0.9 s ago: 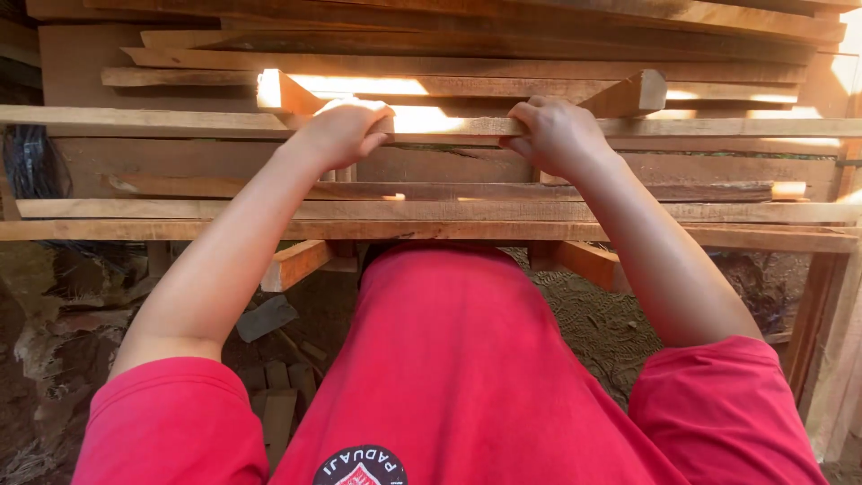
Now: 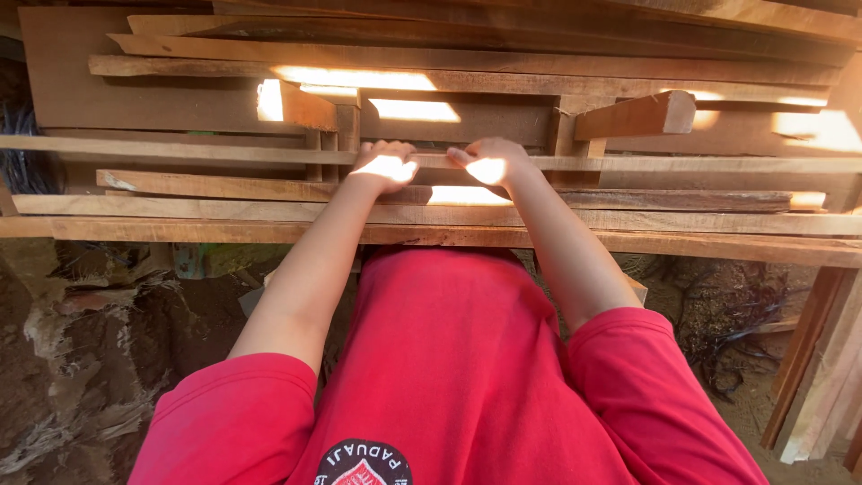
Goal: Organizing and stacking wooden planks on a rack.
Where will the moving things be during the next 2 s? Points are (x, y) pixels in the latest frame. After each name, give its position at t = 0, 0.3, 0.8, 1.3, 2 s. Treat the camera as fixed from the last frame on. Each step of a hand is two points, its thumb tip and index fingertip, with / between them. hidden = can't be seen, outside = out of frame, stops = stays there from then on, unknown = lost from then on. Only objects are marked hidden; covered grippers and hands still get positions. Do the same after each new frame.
long pale wooden plank: (438, 160) (440, 177) (438, 172) (444, 183) (449, 210)
left hand: (413, 160)/(410, 150) (435, 203)/(417, 176) (420, 236)/(432, 201) (427, 228)/(428, 174) (434, 234)/(426, 192)
right hand: (450, 145)/(469, 164) (455, 176)/(464, 181) (468, 178)/(466, 177) (448, 200)/(471, 186) (456, 215)/(466, 199)

